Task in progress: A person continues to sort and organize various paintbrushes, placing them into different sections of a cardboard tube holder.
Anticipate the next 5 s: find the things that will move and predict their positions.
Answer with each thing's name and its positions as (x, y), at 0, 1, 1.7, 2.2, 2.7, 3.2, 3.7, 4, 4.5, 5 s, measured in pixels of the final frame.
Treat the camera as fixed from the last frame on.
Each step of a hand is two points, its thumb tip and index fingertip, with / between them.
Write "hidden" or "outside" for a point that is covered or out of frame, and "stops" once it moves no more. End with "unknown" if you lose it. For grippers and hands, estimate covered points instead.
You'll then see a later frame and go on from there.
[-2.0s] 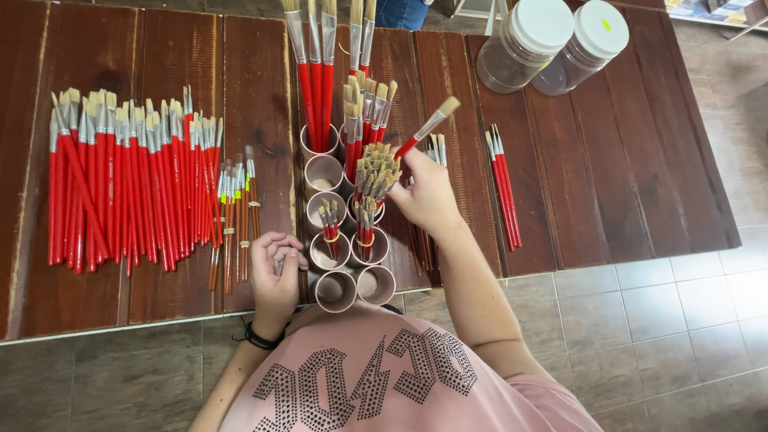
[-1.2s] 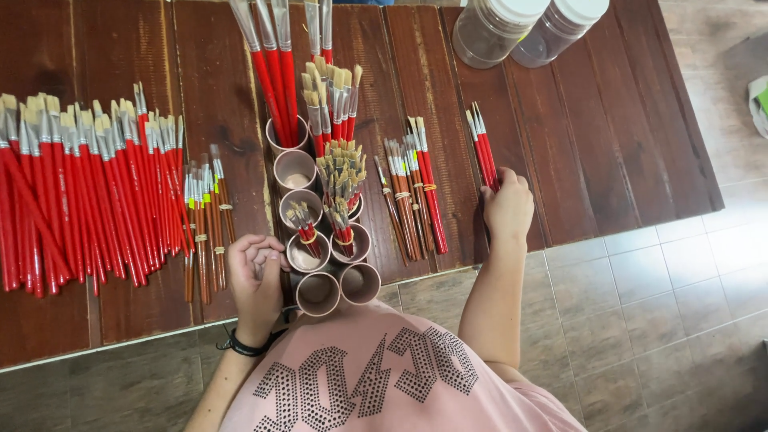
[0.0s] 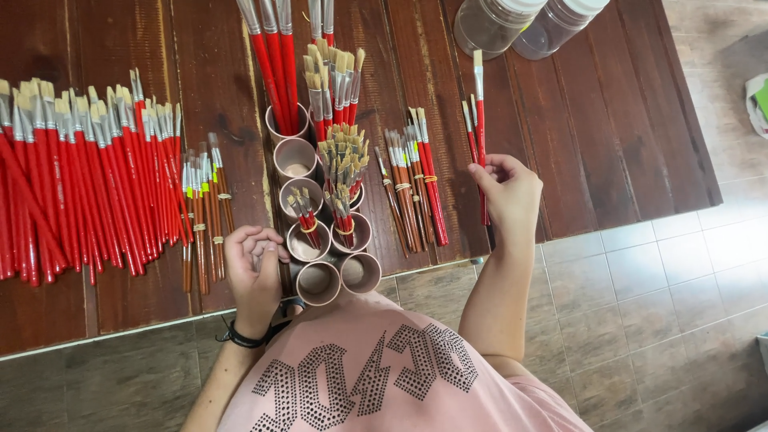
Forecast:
red flat paintbrush: (481, 134) (354, 112) hidden hidden hidden hidden hidden hidden hidden hidden
red flat paintbrush: (488, 158) (488, 158) (488, 158) (479, 154) (448, 143) (489, 101) (377, 121) (374, 121) (365, 117) (365, 117)
right hand: (470, 169)/(480, 163) (350, 151)/(350, 136) (367, 158)/(367, 142) (478, 172)/(486, 166) (460, 169)/(455, 153) (458, 142)/(465, 118) (360, 153)/(359, 136) (364, 136)/(371, 120) (368, 143)/(378, 123) (469, 176)/(484, 156)

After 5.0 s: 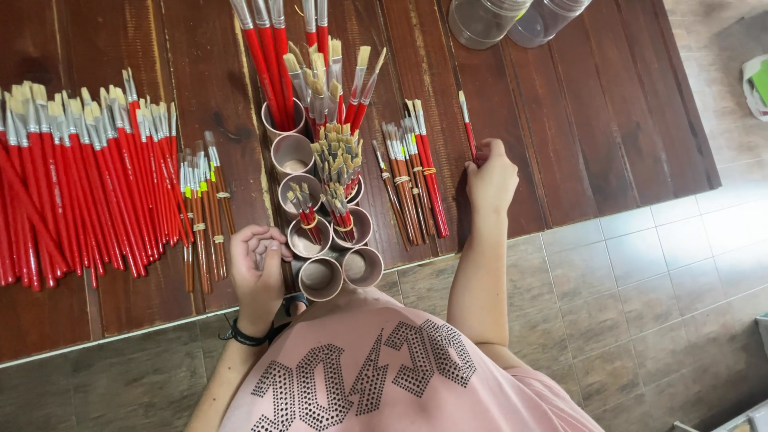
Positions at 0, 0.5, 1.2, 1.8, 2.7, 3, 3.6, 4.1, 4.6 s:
red flat paintbrush: (473, 149) (476, 156) (473, 155) (441, 138) hidden (199, 108) (262, 103) stops
bundle of long red paintbrushes: (428, 169) (428, 169) (428, 169) (428, 169) (428, 169) (428, 169) (428, 169) (430, 169) (457, 146)
yellow rubber band: (428, 170) (428, 170) (428, 170) (428, 170) (428, 170) (428, 170) (428, 170) (431, 172) (458, 155)
left hand: (274, 243)/(263, 228) (273, 242)/(263, 228) (273, 242)/(263, 227) (240, 231)/(233, 220) (23, 170)/outside (264, 98)/(271, 84) (281, 120)/(273, 92) (225, 214)/(218, 185) (207, 230)/(210, 208)
right hand: (467, 167)/(481, 147) (474, 164)/(487, 151) (478, 164)/(489, 155) (444, 171)/(474, 157) (394, 251)/(428, 237) (420, 255)/(444, 249) (447, 210)/(460, 202) (430, 198)/(441, 184) (468, 179)/(465, 163)

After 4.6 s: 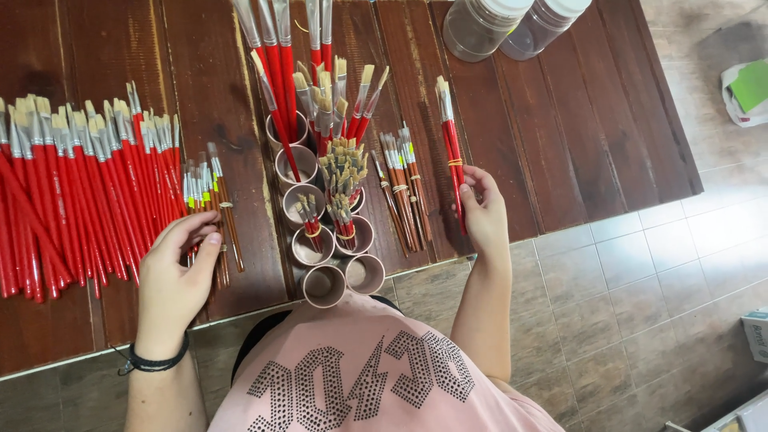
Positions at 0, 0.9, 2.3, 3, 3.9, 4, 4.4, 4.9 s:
bundle of long red paintbrushes: (454, 154) (389, 232) (317, 265) (315, 256) (207, 262) (214, 265) stops
yellow rubber band: (455, 162) (420, 263) (339, 301) (332, 294) (219, 276) (226, 275) stops
left hand: (213, 237)/(216, 216) (330, 335)/(306, 231) (342, 262)/(313, 233) (308, 253)/(263, 232) (193, 262)/(220, 241) (201, 263)/(229, 242) stops
right hand: (465, 185)/(461, 169) (433, 287)/(461, 259) (344, 338)/(346, 309) (332, 329)/(338, 317) (348, 120)/(362, 102) (353, 115)/(362, 91) (358, 109)/(360, 80) (354, 118)/(358, 96)

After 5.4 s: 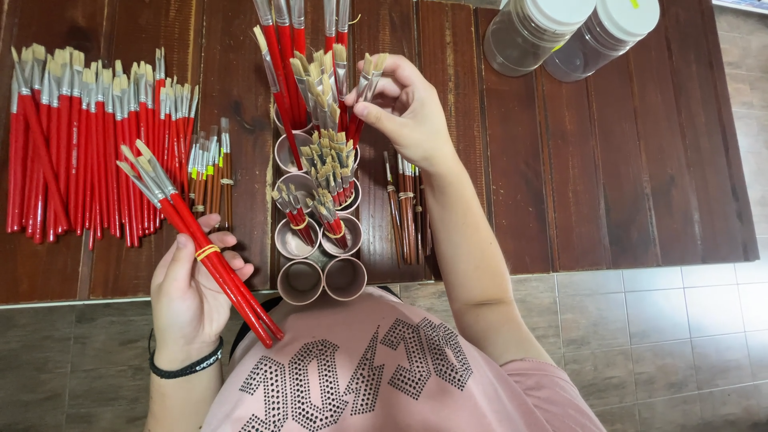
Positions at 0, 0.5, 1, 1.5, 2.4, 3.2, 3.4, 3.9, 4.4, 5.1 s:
bundle of long red paintbrushes: (199, 241) (201, 241) (202, 242) (200, 243) (191, 243) (191, 243) (189, 243) (156, 240) (558, 351) (451, 261)
bunch of medium red paintbrushes: (334, 110) (334, 110) (335, 110) (346, 115) (357, 71) (350, 99) (342, 110) stops
yellow rubber band: (206, 251) (208, 252) (210, 252) (207, 251) (198, 252) (198, 252) (197, 251) (213, 294) (469, 337) (371, 282)
left hand: (184, 236)/(217, 219) (187, 237)/(219, 220) (188, 236)/(220, 219) (184, 236)/(216, 222) (177, 236)/(208, 221) (177, 237)/(209, 223) (175, 237)/(207, 223) (197, 278)/(220, 254) (372, 357)/(393, 292) (396, 292)/(376, 300)
right hand: (354, 107)/(363, 72) (360, 103)/(368, 72) (317, 154)/(314, 75) (319, 144)/(317, 111) (346, 63)/(333, 55) (358, 40)/(326, 52) (346, 70)/(318, 74) (450, 115)/(443, 67) (555, 380)/(512, 347) (406, 263)/(402, 270)

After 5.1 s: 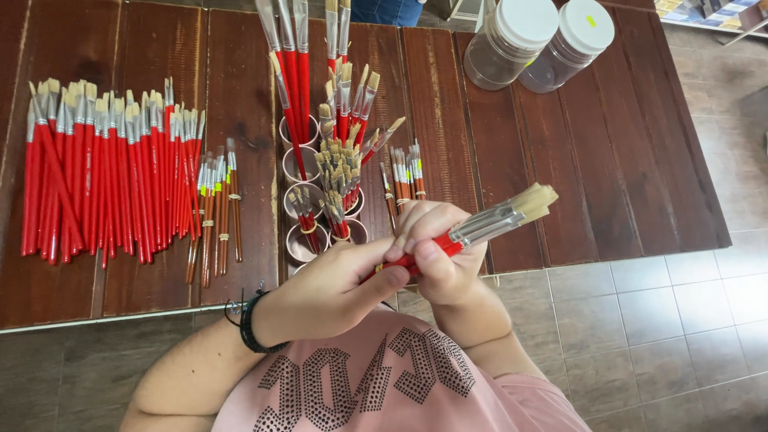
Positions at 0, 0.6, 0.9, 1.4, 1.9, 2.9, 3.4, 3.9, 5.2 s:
bundle of long red paintbrushes: (454, 240) (499, 252) (531, 248) (497, 147) (406, 105) (359, 113) hidden hidden hidden
yellow rubber band: (382, 266) (311, 259) (283, 256) (237, 251) hidden hidden hidden hidden (417, 241)
left hand: (406, 273)/(386, 284) (382, 303)/(370, 305) (361, 287)/(354, 306) (229, 226)/(246, 237) (184, 238)/(191, 237) (176, 243)/(179, 243) (168, 249)/(168, 249) (168, 250)/(166, 251) (229, 285)/(268, 250)
right hand: (415, 241)/(410, 251) (474, 254)/(465, 258) (566, 225)/(535, 237) (494, 120)/(487, 131) (387, 93)/(382, 113) (381, 140)/(358, 68) (340, 108)/(370, 46) (341, 111)/(318, 106) (411, 243)/(411, 238)

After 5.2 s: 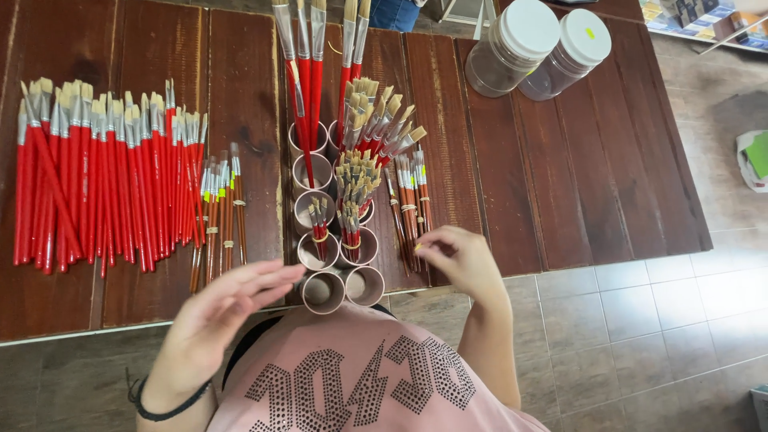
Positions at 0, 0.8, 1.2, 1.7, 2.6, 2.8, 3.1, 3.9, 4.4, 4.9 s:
yellow rubber band: (419, 247) (464, 164) stops
thin red paintbrush: hidden hidden hidden hidden (218, 187) (228, 197) (226, 210) (270, 223) (256, 212) (177, 239)
banded bundle of small red paintbrushes: (319, 232) (319, 232) (319, 232) (319, 232) (319, 232) (319, 232) (319, 232) (349, 242) (362, 264) (232, 360)
left hand: (247, 301)/(282, 263) (205, 254)/(201, 238) (200, 186)/(200, 180) (202, 170)/(191, 173) (214, 195)/(213, 194) (226, 209)/(223, 211) (222, 225)/(219, 226) (262, 231)/(260, 227) (260, 227)/(251, 220) (209, 373)/(258, 343)
right hand: (417, 251)/(417, 247) (453, 223)/(445, 204) (462, 238)/(475, 234) (465, 238)/(481, 231) (469, 237)/(472, 231) (377, 282)/(374, 270) (307, 232)/(334, 214) (367, 233)/(365, 222) (376, 263)/(375, 248) (253, 382)/(251, 363)

